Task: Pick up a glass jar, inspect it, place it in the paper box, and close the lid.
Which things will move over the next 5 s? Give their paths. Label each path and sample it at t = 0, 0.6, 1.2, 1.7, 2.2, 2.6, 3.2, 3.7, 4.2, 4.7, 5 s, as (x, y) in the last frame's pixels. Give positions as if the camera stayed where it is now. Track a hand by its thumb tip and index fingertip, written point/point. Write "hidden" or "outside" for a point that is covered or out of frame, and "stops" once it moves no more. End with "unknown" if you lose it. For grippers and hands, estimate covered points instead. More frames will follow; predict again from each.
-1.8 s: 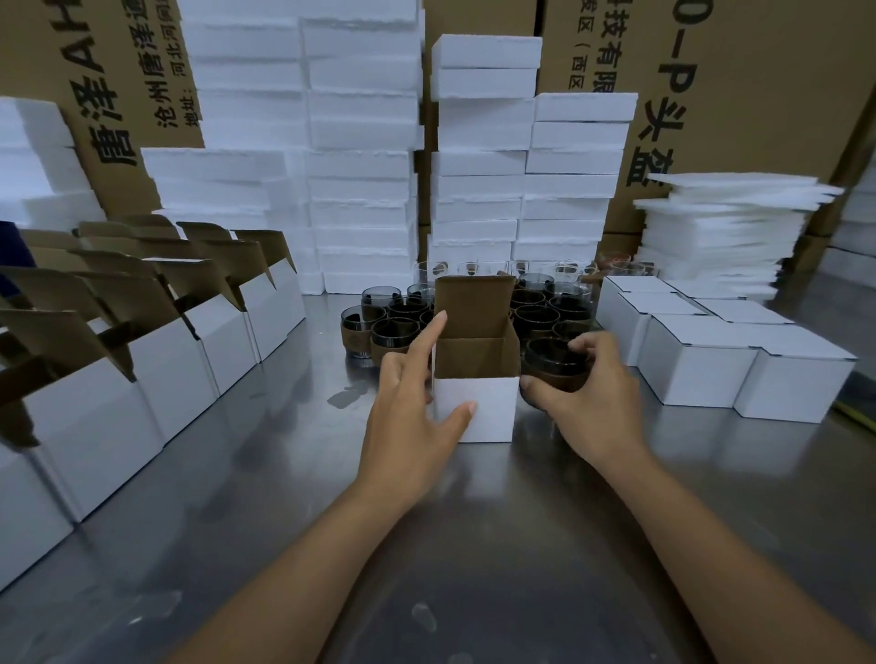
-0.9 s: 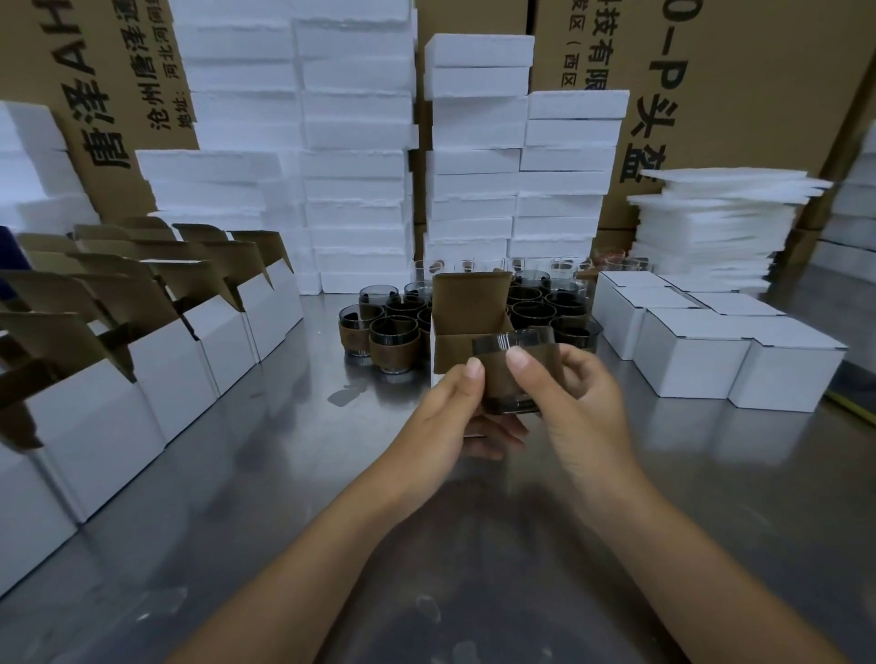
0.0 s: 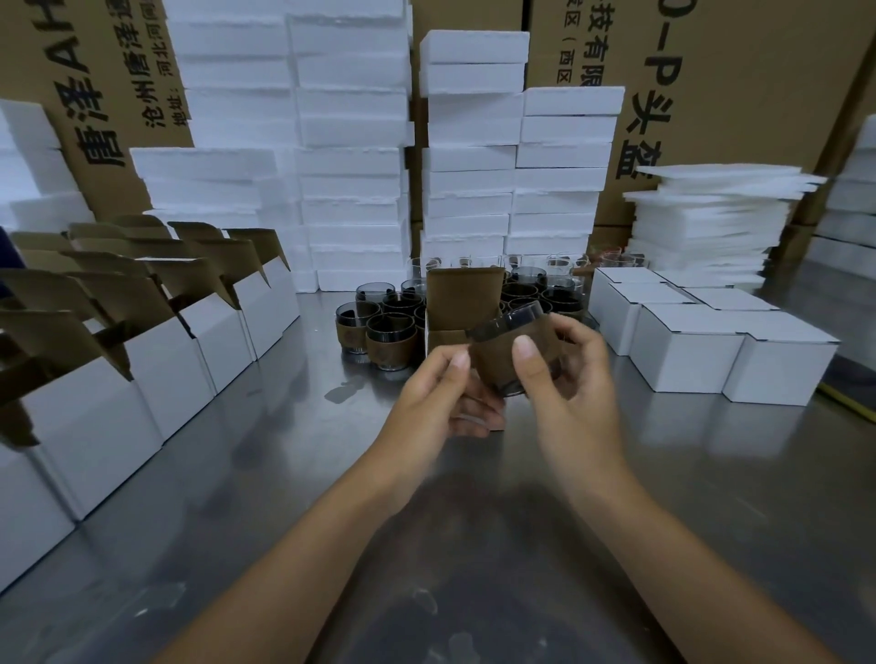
white paper box: (458, 359) (458, 359) (458, 359) (458, 359) (458, 359) (458, 359) (458, 359) (463, 386) (511, 413) stops
glass jar with brown sleeve: (513, 350) (506, 361) (514, 358) (528, 355) (516, 378) (522, 351) (518, 342) (514, 337) (511, 335) (511, 347) (506, 359)
left hand: (470, 356)/(497, 359) (466, 347)/(508, 340) (492, 373)/(496, 327) (476, 360)/(501, 344) (491, 363)/(502, 346) (479, 359)/(490, 346) (463, 348)/(480, 325) (452, 369)/(451, 353) (496, 407)/(488, 383) (498, 410)/(485, 399) (496, 405)/(484, 393)
right hand: (519, 347)/(536, 314) (462, 392)/(520, 311) (474, 392)/(524, 316) (505, 342)/(520, 329) (534, 337)/(479, 346) (504, 332)/(502, 336) (497, 363)/(527, 309) (505, 367)/(528, 301) (490, 360)/(521, 294) (492, 375)/(513, 341) (490, 383)/(506, 372)

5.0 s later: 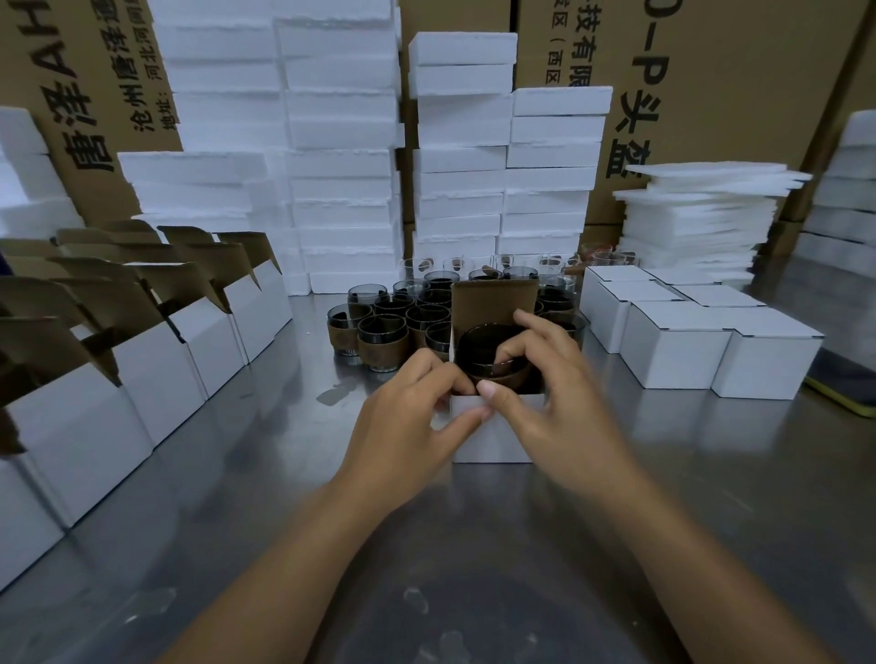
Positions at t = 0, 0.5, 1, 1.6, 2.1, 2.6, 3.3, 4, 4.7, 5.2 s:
white paper box: (493, 412) (491, 411) (496, 410) (493, 415) (490, 419) (489, 417) (479, 417) (477, 413) (605, 276) (690, 240)
glass jar with brown sleeve: (494, 359) (487, 377) (493, 384) (493, 384) hidden hidden hidden hidden hidden hidden
left hand: (486, 405)/(474, 393) (489, 401)/(479, 385) (448, 352)/(477, 348) (458, 371)/(453, 332) (449, 340)/(462, 363) (455, 377)/(458, 354) (447, 388)/(454, 345) (446, 374)/(439, 356) (440, 369)/(453, 362) (425, 399)/(441, 389)
right hand: (479, 382)/(494, 371) (493, 367)/(488, 383) (524, 348)/(529, 331) (506, 368)/(516, 324) (520, 326)/(493, 349) (486, 383)/(488, 356) (502, 369)/(492, 358) (430, 434)/(474, 365) (584, 292)/(607, 232) (674, 233)/(710, 205)

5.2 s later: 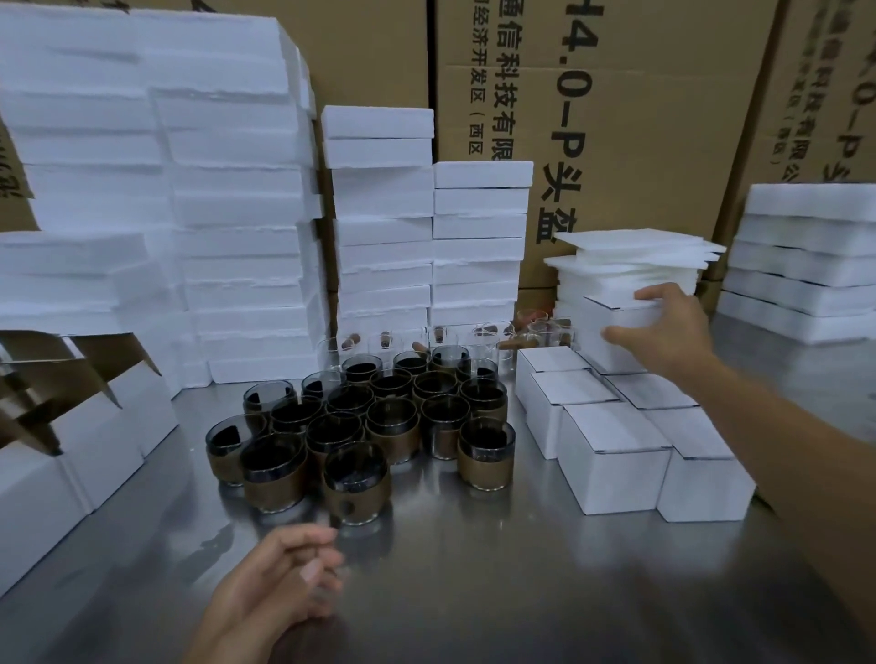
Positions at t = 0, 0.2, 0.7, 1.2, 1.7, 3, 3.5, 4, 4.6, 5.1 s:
white paper box: outside outside outside outside outside outside outside (288, 643) (282, 625) (258, 657)
glass jar with brown sleeve: (356, 485) (356, 485) (356, 485) (356, 485) (356, 485) hidden hidden hidden (394, 509) (424, 538)
left hand: (311, 572)/(336, 551) (313, 584)/(338, 560) (331, 579)/(341, 545) (283, 579)/(292, 573) outside outside/(307, 649) (337, 574)/(272, 491) (311, 588)/(278, 492) (304, 555)/(269, 476) (292, 576)/(262, 469)
right hand: (602, 324)/(636, 292) (593, 329)/(627, 299) (546, 299)/(560, 257) (377, 595)/(361, 608) (401, 646)/outside outside/(358, 585) outside/(384, 498) (404, 517)/(388, 494) (367, 526)/(373, 463) (387, 541)/(438, 506)

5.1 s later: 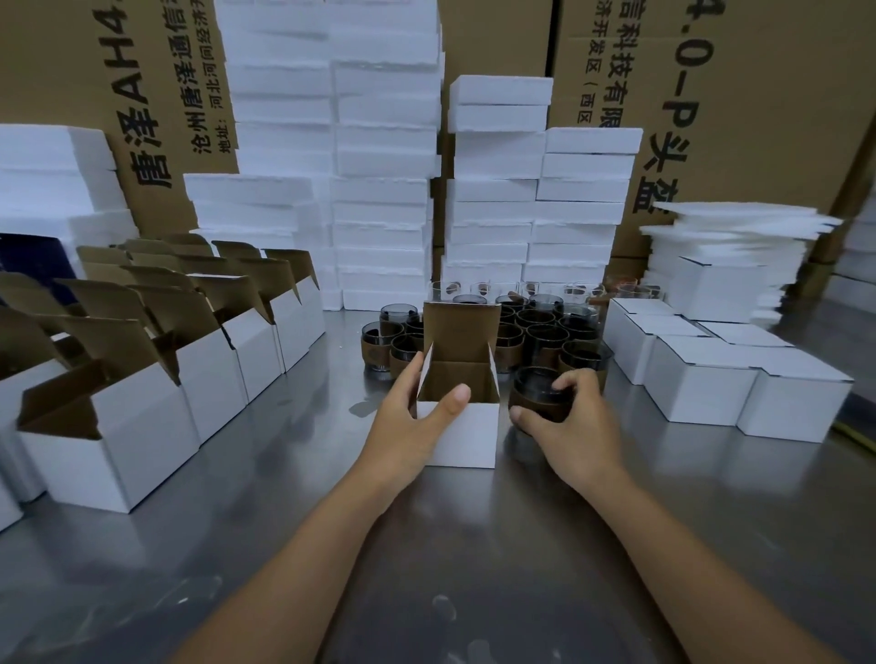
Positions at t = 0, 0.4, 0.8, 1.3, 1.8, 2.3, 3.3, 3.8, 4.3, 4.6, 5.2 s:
white paper box: (458, 413) (463, 413) (482, 407) stops
glass jar with brown sleeve: (542, 400) (556, 365) (537, 379) (542, 374) (535, 389) (527, 394) (524, 385) (536, 388) (513, 387) (514, 383) (537, 368)
left hand: (470, 382)/(428, 336) (460, 375)/(427, 352) (471, 370)/(482, 371) (489, 388)/(510, 370) (486, 377)/(518, 398) (484, 387)/(519, 404) (501, 396)/(507, 367) (508, 416)/(511, 377) (497, 396)/(496, 359) (499, 396)/(490, 352) (479, 385)/(479, 373)
right hand: (511, 403)/(552, 382) (527, 369)/(582, 338) (517, 382)/(554, 343) (557, 359)/(520, 363) (515, 383)/(536, 347) (482, 409)/(537, 331) (482, 408)/(535, 334) (512, 374)/(529, 353) (535, 360)/(485, 379) (525, 358)/(491, 375) (509, 376)/(554, 324)

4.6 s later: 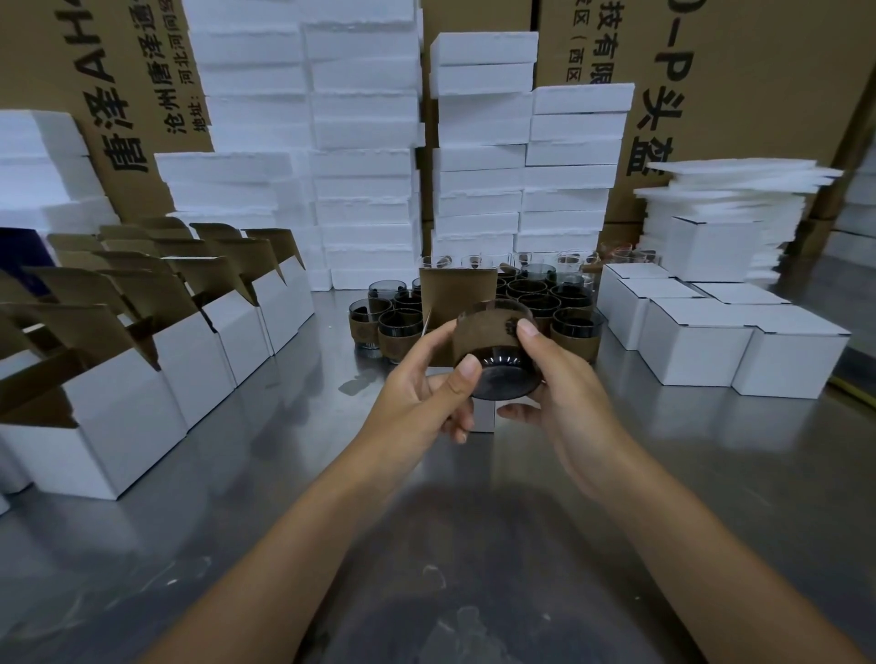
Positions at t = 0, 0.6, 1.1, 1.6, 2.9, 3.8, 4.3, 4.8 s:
white paper box: (458, 381) (458, 381) (480, 401) (500, 416) stops
glass jar with brown sleeve: (497, 350) (520, 333) (504, 333) (513, 332) (498, 383) (498, 383) hidden hidden
left hand: (481, 363)/(473, 321) (463, 354)/(463, 343) (481, 386)/(479, 378) (495, 404)/(486, 400) (495, 399)/(488, 381) (459, 367)/(479, 359) (441, 340)/(475, 352) (480, 370)/(473, 354)
right hand: (507, 324)/(475, 344) (491, 343)/(538, 289) (480, 362)/(523, 287) (486, 357)/(532, 289) (511, 348)/(498, 353) (515, 369)/(519, 321) (529, 360)/(514, 357) (500, 358)/(499, 346)

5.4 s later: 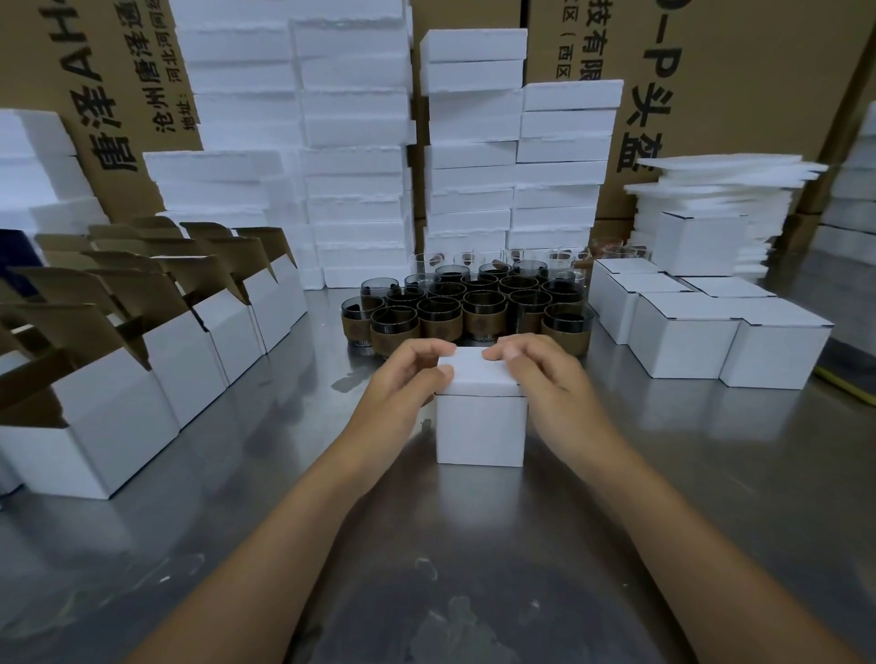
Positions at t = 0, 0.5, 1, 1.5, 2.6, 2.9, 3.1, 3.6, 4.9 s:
white paper box: (480, 409) (479, 406) (468, 390) (495, 372) (621, 235) (624, 238) (631, 242) stops
white paper box: (82, 419) (82, 419) (82, 419) (82, 419) (82, 419) (82, 419) (82, 419) (82, 419) (45, 415)
left hand: (443, 366)/(459, 354) (452, 372)/(456, 340) (447, 360)/(431, 333) (417, 337)/(445, 337) unknown
right hand: (504, 347)/(482, 361) (507, 352)/(499, 346) (438, 407)/(475, 350) (472, 375)/(504, 320) (591, 235)/(630, 209) (599, 237)/(639, 213) (604, 237)/(639, 208) (512, 338)/(512, 319) (540, 403)/(536, 408)

